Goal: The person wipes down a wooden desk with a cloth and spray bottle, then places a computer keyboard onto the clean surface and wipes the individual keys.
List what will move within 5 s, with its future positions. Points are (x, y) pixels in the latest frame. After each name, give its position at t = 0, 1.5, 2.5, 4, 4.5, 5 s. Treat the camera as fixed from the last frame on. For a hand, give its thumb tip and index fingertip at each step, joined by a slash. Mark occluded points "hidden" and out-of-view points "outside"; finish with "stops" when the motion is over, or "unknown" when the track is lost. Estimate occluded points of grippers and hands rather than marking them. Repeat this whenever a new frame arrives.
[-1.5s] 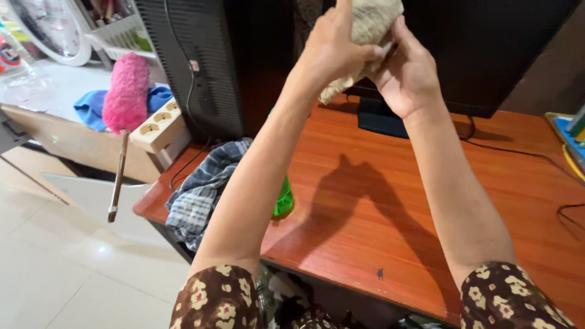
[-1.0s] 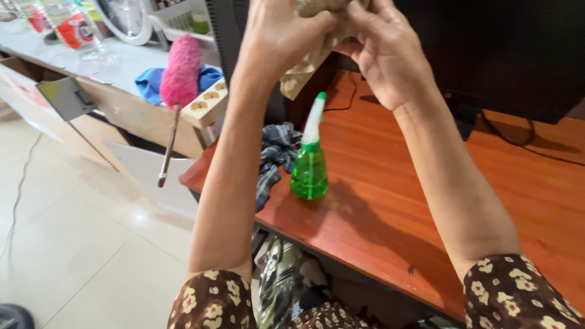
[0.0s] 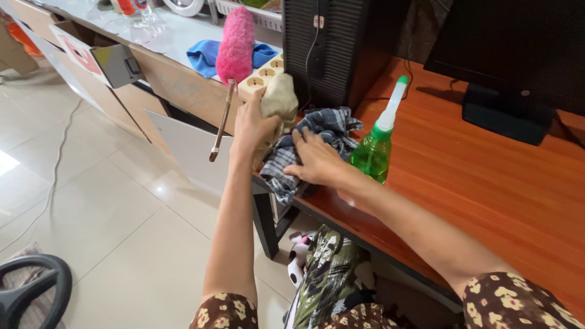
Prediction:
beige cloth: (279, 102) (277, 135) stops
blue plaid cloth: (311, 146) (574, 145) outside outside outside (568, 240)
left hand: (277, 119)/(263, 88) (386, 116)/(357, 79) (566, 221)/(555, 169) outside (542, 191)/(544, 183) (528, 191)/(531, 189)
right hand: (287, 171)/(298, 129) outside outside outside outside (562, 172)/(567, 158)

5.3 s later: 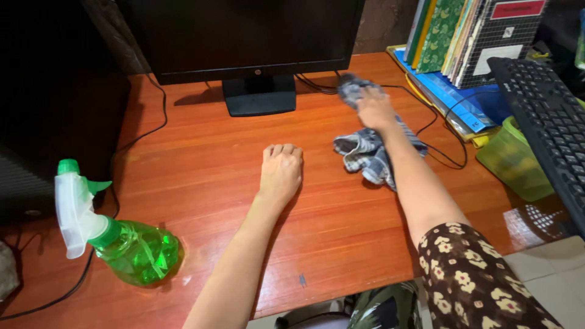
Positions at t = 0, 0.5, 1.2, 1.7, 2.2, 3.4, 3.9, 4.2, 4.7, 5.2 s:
blue plaid cloth: (373, 142) (365, 154) (391, 152) (388, 164) (340, 215) (295, 219) (296, 220) (299, 205) stops
green spray bottle: (121, 239) (121, 239) (121, 239) (121, 239) (121, 239) (121, 239) (121, 239) (121, 239) (129, 239) (251, 128)
left hand: (296, 162)/(298, 158) (293, 167)/(297, 160) (290, 167)/(294, 159) (290, 166)/(293, 158) (281, 160)/(280, 154) (254, 151)/(235, 140) (272, 171)/(251, 149) (279, 171)/(254, 152) (298, 186)/(272, 159) (272, 177)/(265, 156)
right hand: (359, 101)/(363, 88) (347, 109)/(352, 94) (382, 107)/(390, 94) (376, 119)/(386, 105) (298, 169)/(296, 148) (242, 193)/(233, 175) (256, 152)/(248, 130) (97, 274)/(125, 144) (83, 229)/(89, 177) (229, 69)/(223, 47)

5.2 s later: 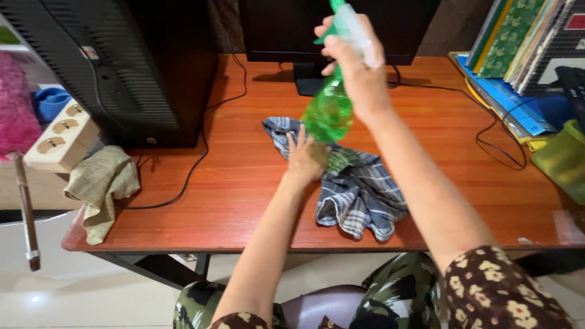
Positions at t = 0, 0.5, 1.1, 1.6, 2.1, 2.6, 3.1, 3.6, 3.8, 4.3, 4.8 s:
blue plaid cloth: (347, 183) (290, 172) (280, 176) (274, 178) (250, 192) (238, 217) (236, 237) (233, 238) (223, 237) stops
green spray bottle: (335, 91) (434, 146) (407, 167) (397, 168) (378, 189) (377, 213) (374, 241) (403, 258) (422, 266) (480, 288) (484, 301)
left hand: (328, 151)/(324, 134) (241, 160)/(258, 140) (295, 153)/(273, 132) (272, 155)/(266, 134) (237, 174)/(243, 156) (230, 186)/(241, 185) (248, 191)/(241, 172) (247, 184)/(243, 167) (282, 177)/(277, 164) (366, 204)/(360, 200) (390, 210)/(385, 206)
right hand: (332, 42)/(329, 26) (418, 104)/(407, 99) (368, 126)/(364, 127) (358, 125)/(352, 126) (338, 138)/(333, 139) (336, 148)/(339, 161) (336, 170)/(341, 187) (380, 184)/(379, 186) (407, 194)/(404, 196) (482, 214)/(474, 212) (483, 233)/(476, 228)

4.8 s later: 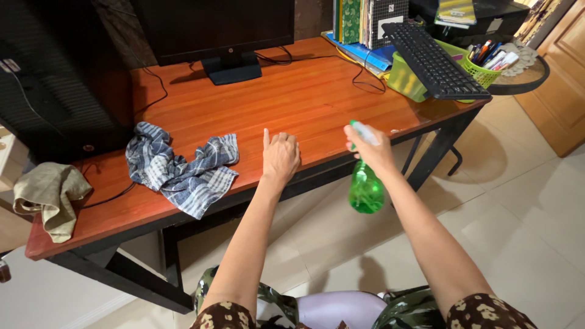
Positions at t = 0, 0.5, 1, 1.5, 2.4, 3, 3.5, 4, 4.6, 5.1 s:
blue plaid cloth: (181, 169) (181, 169) (181, 169) (181, 169) (181, 169) (188, 190) (237, 170) (330, 131) (343, 130) (346, 133)
green spray bottle: (367, 175) (329, 182) (248, 170) (121, 181) (91, 198) stops
left hand: (296, 143)/(293, 143) (263, 146)/(261, 145) (212, 146)/(212, 142) (152, 190)/(105, 164) (97, 202)/(20, 193) (138, 185)/(130, 165) (187, 158)/(179, 140) (253, 138)/(250, 129) (309, 118)/(308, 110) (329, 130)/(333, 121)
right hand: (349, 130)/(348, 132) (301, 139)/(304, 141) (220, 111)/(221, 117) (73, 123)/(80, 126) (130, 179)/(133, 149) (164, 167)/(155, 142) (230, 153)/(216, 134) (324, 115)/(324, 99) (332, 106)/(330, 96) (342, 110)/(335, 99)

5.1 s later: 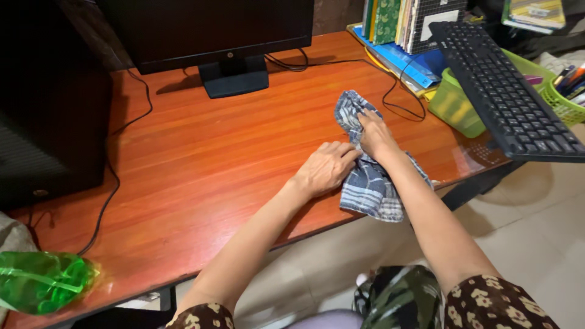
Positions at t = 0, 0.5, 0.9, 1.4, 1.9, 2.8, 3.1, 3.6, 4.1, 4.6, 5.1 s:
blue plaid cloth: (373, 163) (405, 152) (403, 162) (395, 159) (386, 117) (366, 135) (365, 127) (361, 108) (355, 108) (346, 111) (331, 104)
left hand: (353, 166)/(359, 153) (357, 172)/(360, 161) (356, 166)/(360, 159) (360, 153)/(354, 153) (361, 121)/(360, 120) (319, 118)/(318, 114) (322, 123)/(321, 125) (313, 130)/(314, 127) (308, 130)/(308, 125) (305, 129)/(306, 125) (299, 129)/(296, 121)
right hand: (368, 128)/(360, 112) (406, 120)/(409, 109) (383, 130)/(390, 116) (378, 118)/(377, 108) (369, 82)/(369, 73) (320, 115)/(312, 104) (350, 93)/(347, 90) (350, 67)/(351, 63) (325, 79)/(323, 69) (306, 91)/(300, 82) (292, 77)/(287, 71)

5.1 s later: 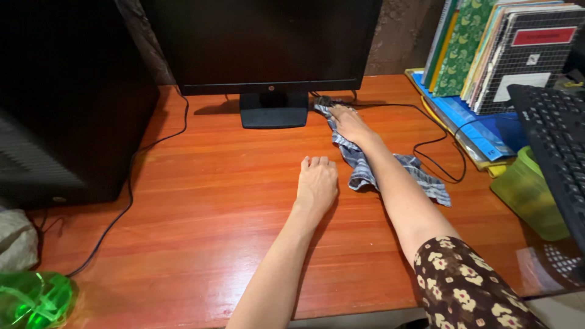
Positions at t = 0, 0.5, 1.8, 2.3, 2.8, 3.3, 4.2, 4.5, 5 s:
blue plaid cloth: (370, 157) (370, 160) (373, 184) (332, 160) (341, 164) (341, 166) (302, 165) (302, 168) (325, 173)
left hand: (330, 178)/(328, 169) (309, 164)/(303, 136) (295, 143)/(299, 138) (265, 109)/(253, 102) (310, 123)/(302, 107) (309, 124)/(309, 107) (253, 136)/(234, 123) (259, 141)/(240, 128) (304, 143)/(291, 127)
right hand: (334, 117)/(330, 109) (325, 129)/(320, 119) (326, 163)/(311, 140) (306, 177)/(299, 154) (309, 176)/(305, 157) (323, 175)/(309, 157) (290, 196)/(283, 176) (298, 189)/(288, 179) (329, 144)/(334, 153)

